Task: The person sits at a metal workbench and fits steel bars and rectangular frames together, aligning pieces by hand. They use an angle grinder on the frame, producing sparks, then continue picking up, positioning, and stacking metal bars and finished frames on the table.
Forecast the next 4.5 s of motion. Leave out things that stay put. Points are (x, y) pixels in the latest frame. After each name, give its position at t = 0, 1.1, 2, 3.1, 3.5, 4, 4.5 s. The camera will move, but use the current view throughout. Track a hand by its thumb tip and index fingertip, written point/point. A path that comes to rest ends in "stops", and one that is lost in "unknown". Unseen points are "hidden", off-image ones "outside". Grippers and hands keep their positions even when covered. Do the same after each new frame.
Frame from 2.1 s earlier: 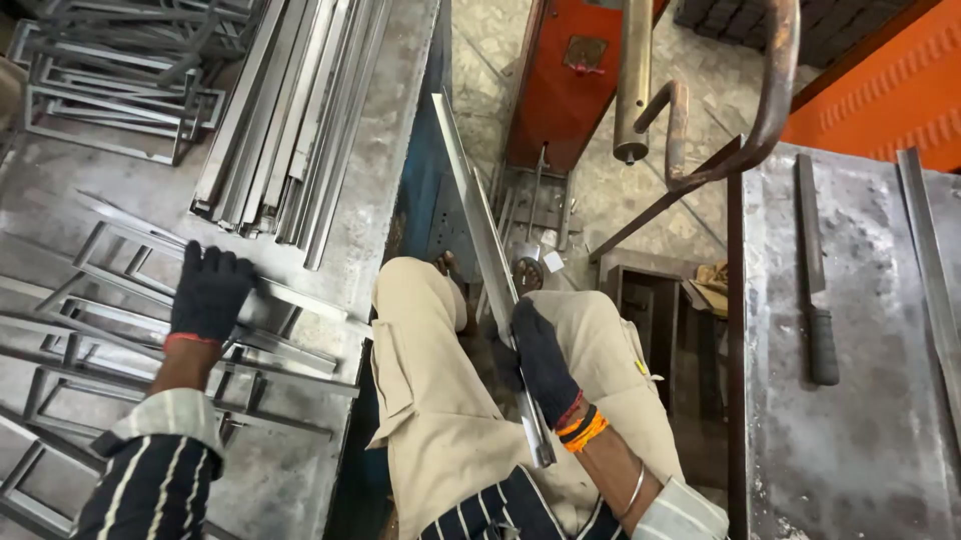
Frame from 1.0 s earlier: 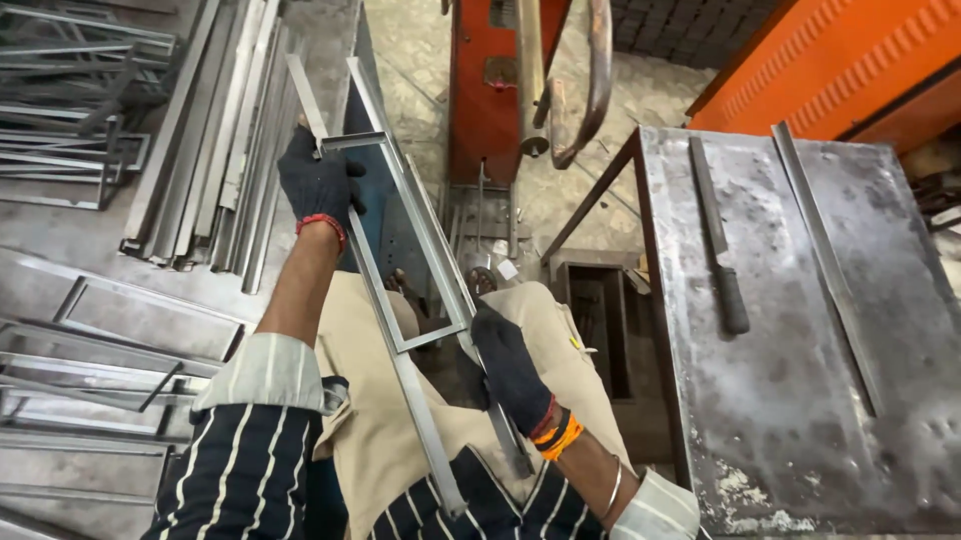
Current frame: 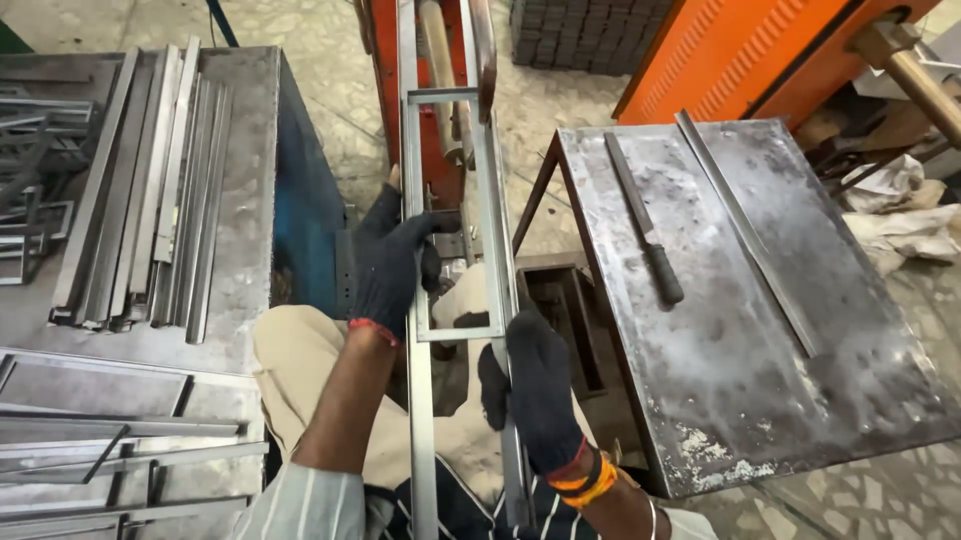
flat metal jig plate with rod: (499, 225) (494, 180) (494, 142) (451, 226) (322, 266) (306, 374) (327, 316)
rectangular steel frame with long rail: (452, 214) (445, 157) (446, 113) (401, 217) (257, 258) outside outside
long steel angle bar: (494, 247) (490, 204) (487, 158) (443, 240) (311, 269) (73, 526) outside
left hand: (429, 215)/(413, 162) (426, 212)/(433, 205) (427, 156)/(428, 132) (388, 269)/(389, 267) (278, 298)/(278, 284) outside (73, 535)/(72, 529)
right hand: (521, 316)/(498, 362) (508, 255)/(488, 226) (504, 197)/(487, 199) (434, 268)/(448, 303) (361, 319)/(373, 320) (323, 398)/(306, 392) (340, 370)/(324, 334)

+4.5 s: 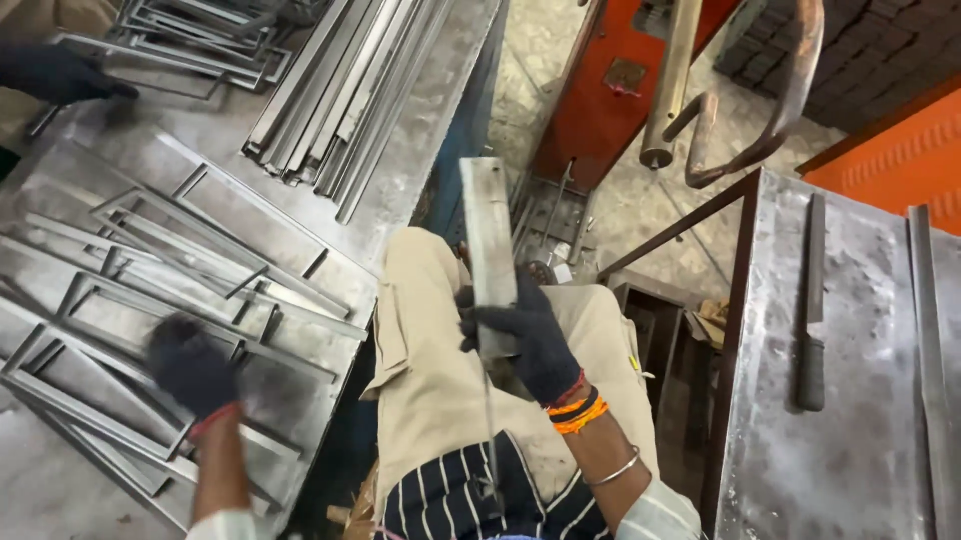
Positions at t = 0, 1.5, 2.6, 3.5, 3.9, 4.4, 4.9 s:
flat metal jig plate with rod: (490, 258) (511, 275) (568, 161) (540, 217) (509, 229) (499, 239) (517, 236)
rectangular steel frame with long rail: (252, 224) (252, 224) (252, 224) (252, 224) (252, 224) (258, 220) (231, 115)
long steel angle bar: hidden (396, 99) (555, 157) (516, 227) (497, 251) (493, 263) (507, 260)
left hand: (192, 332)/(192, 327) (388, 203)/(379, 204) (528, 256)/(535, 258) (519, 160)/(535, 179) (444, 200)/(443, 214) (320, 242)/(327, 239) (227, 112)/(255, 108)
right hand: (482, 314)/(475, 273) (505, 302)/(503, 285) (552, 188)/(576, 175) (543, 283)/(529, 275) (535, 273)/(498, 297) (525, 291)/(503, 317) (545, 287)/(525, 314)

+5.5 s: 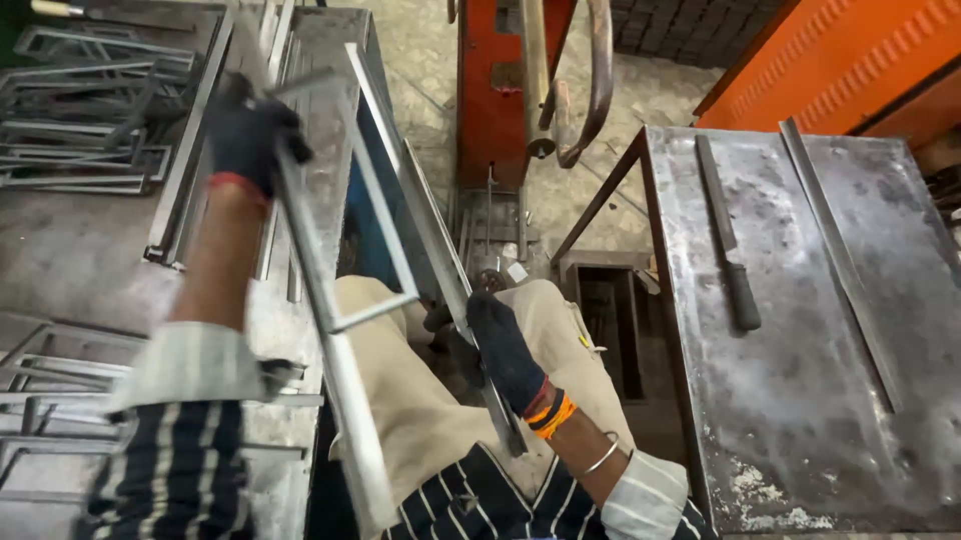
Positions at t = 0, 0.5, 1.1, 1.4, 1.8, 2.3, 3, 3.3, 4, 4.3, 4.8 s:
flat metal jig plate with rod: (440, 233) (463, 237) (544, 229) (572, 243) (584, 224) (591, 221) (596, 190) (593, 197) (595, 121) (596, 120) (579, 237)
rectangular steel frame with long rail: (338, 202) (407, 239) (499, 215) (532, 233) (551, 210) (547, 195) (558, 164) (557, 167) (556, 78) (559, 77) (541, 225)
long steel angle bar: (434, 255) (459, 264) (537, 252) (563, 274) (574, 254) (579, 242) (584, 212) (583, 219) (582, 128) (585, 127) (568, 275)
left hand: (243, 79)/(259, 74) (360, 143)/(351, 109) (474, 244)/(451, 188) (497, 265)/(478, 204) (507, 250)/(495, 193) (506, 231)/(491, 168) (521, 197)/(529, 183) (521, 193)/(536, 188) (528, 108)/(526, 108) (534, 110)/(529, 112) (508, 251)/(515, 256)
right hand: (471, 298)/(442, 327) (491, 308)/(479, 326) (561, 328)/(522, 337) (578, 354)/(551, 384) (591, 372)/(552, 386) (601, 308)/(565, 342) (602, 280)/(568, 315) (603, 279)/(577, 250) (592, 172)/(580, 206) (600, 178)/(576, 204) (564, 348)/(557, 313)

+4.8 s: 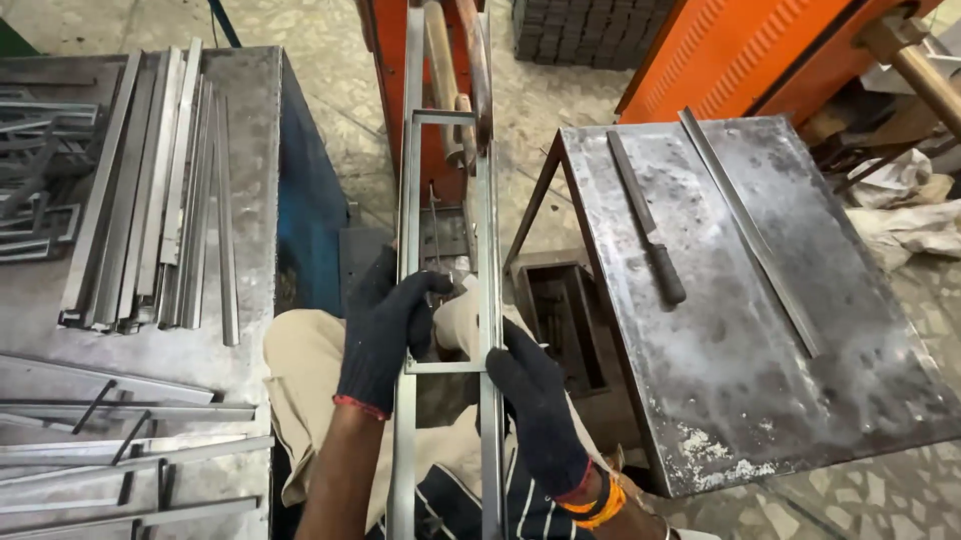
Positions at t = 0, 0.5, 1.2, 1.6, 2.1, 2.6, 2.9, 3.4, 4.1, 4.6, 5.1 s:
flat metal jig plate with rod: (494, 247) (485, 268) (321, 297) (283, 383) (328, 352) (371, 331) (371, 331) (355, 316) (346, 193) (293, 307) (263, 343)
rectangular steel frame with long rail: (447, 241) (437, 262) (263, 303) (56, 423) outside hidden hidden hidden hidden hidden hidden
long steel angle bar: (488, 285) (479, 299) (319, 317) (113, 394) outside hidden hidden hidden hidden hidden hidden
long steel angle bar: (227, 218) (227, 218) (227, 218) (227, 218) (227, 218) (227, 218) (223, 291) (297, 260) (346, 227) (296, 330) (253, 374)
left hand: (427, 270)/(435, 273) (411, 297)/(426, 290) (269, 327)/(269, 313) (77, 441)/(64, 446) outside (222, 332)/(211, 333) (270, 388)/(278, 379) (305, 280)/(317, 276) (379, 302)/(398, 299) (253, 273)/(282, 265) (206, 321)/(232, 344)
right hand: (492, 355)/(486, 323) (482, 378)/(472, 345) (345, 344)/(356, 345) (318, 410)/(308, 431) (341, 400)/(323, 374) (377, 373)/(368, 349) (378, 369)/(369, 349) (365, 341)/(363, 330) (360, 234)/(375, 215) (321, 332)/(321, 310) (329, 357)/(308, 407)

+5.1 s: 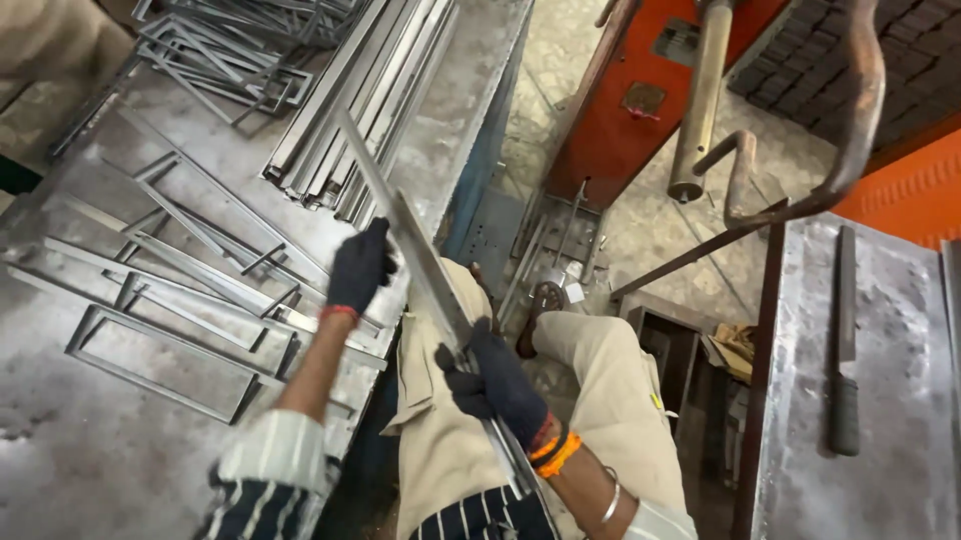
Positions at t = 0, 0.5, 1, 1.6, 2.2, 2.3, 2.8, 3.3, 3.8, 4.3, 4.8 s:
flat metal jig plate with rod: (434, 278) (492, 270) (506, 262) (555, 274) (678, 286) (700, 310) (765, 277) (747, 282) (766, 248) (783, 224) (784, 222)
rectangular steel frame with long rail: (210, 218) (231, 211) (277, 42) (518, 251) (814, 323) (855, 353) outside (914, 283) (952, 215) (929, 201) (913, 198)
long steel angle bar: (431, 307) (496, 286) (514, 290) (580, 306) (719, 336) (750, 366) (817, 318) (775, 322) (774, 258) (773, 225) (766, 223)
left hand: (380, 226)/(385, 255) (291, 235)/(298, 233) outside (470, 132)/(472, 89) (602, 282)/(587, 217) (619, 310)/(598, 229) (661, 259)/(676, 216) (666, 276)/(666, 213) (689, 214)/(698, 206) (696, 172)/(706, 170) (691, 166)/(701, 161)
right hand: (483, 320)/(445, 356) (529, 326)/(490, 357) (536, 330)/(503, 354) (574, 362)/(549, 386) (666, 400)/(621, 415) (682, 432)/(634, 408) (744, 369)/(685, 405) (714, 392)/(674, 416) (752, 321)/(727, 290) (772, 266)/(733, 289) (776, 257)/(728, 268)

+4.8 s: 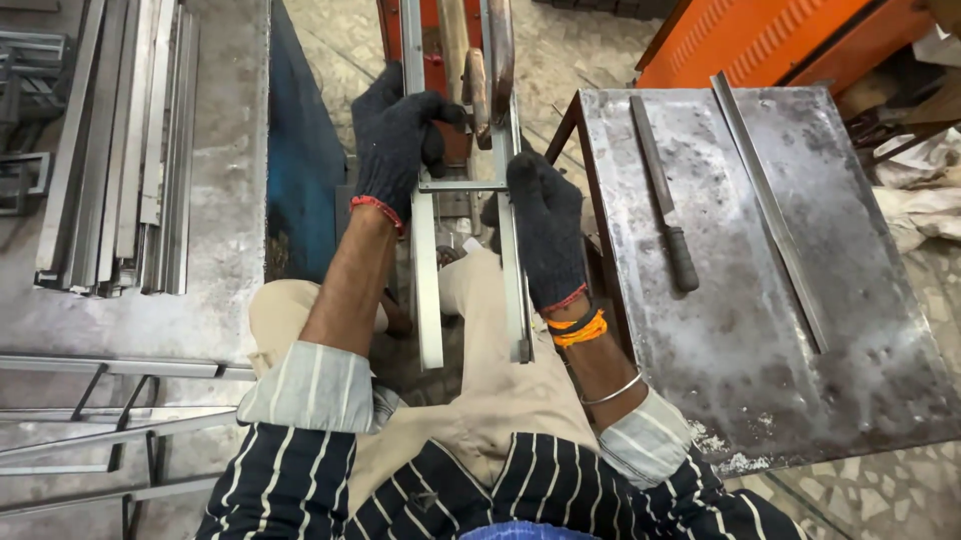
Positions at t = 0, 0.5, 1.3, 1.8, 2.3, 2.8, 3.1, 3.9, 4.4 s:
flat metal jig plate with rod: (514, 120) (508, 117) (517, 77) (515, 68) (506, 236) (511, 268) (468, 246) (348, 224) (337, 205)
rectangular steel frame with long rail: (456, 75) (446, 72) (456, 13) (453, 18) (452, 251) (456, 284) (405, 265) (265, 230) (256, 215)
long steel angle bar: (503, 127) (495, 125) (503, 75) (503, 79) (502, 295) (506, 324) (458, 300) (323, 246) (317, 225)
left hand: (429, 96)/(438, 88) (428, 101)/(434, 85) (447, 80)/(445, 68) (444, 84)/(446, 68) (431, 284)/(437, 257) (431, 324)/(435, 285) (390, 303)/(398, 274) (297, 269)/(300, 250) (284, 245)/(284, 231)
right hand: (519, 157)/(495, 182) (516, 158)/(492, 187) (525, 129)/(505, 162) (526, 147)/(504, 172) (508, 361)/(492, 316) (507, 403)/(498, 345) (474, 364)/(476, 319) (377, 289)/(355, 268) (337, 242)/(370, 250)

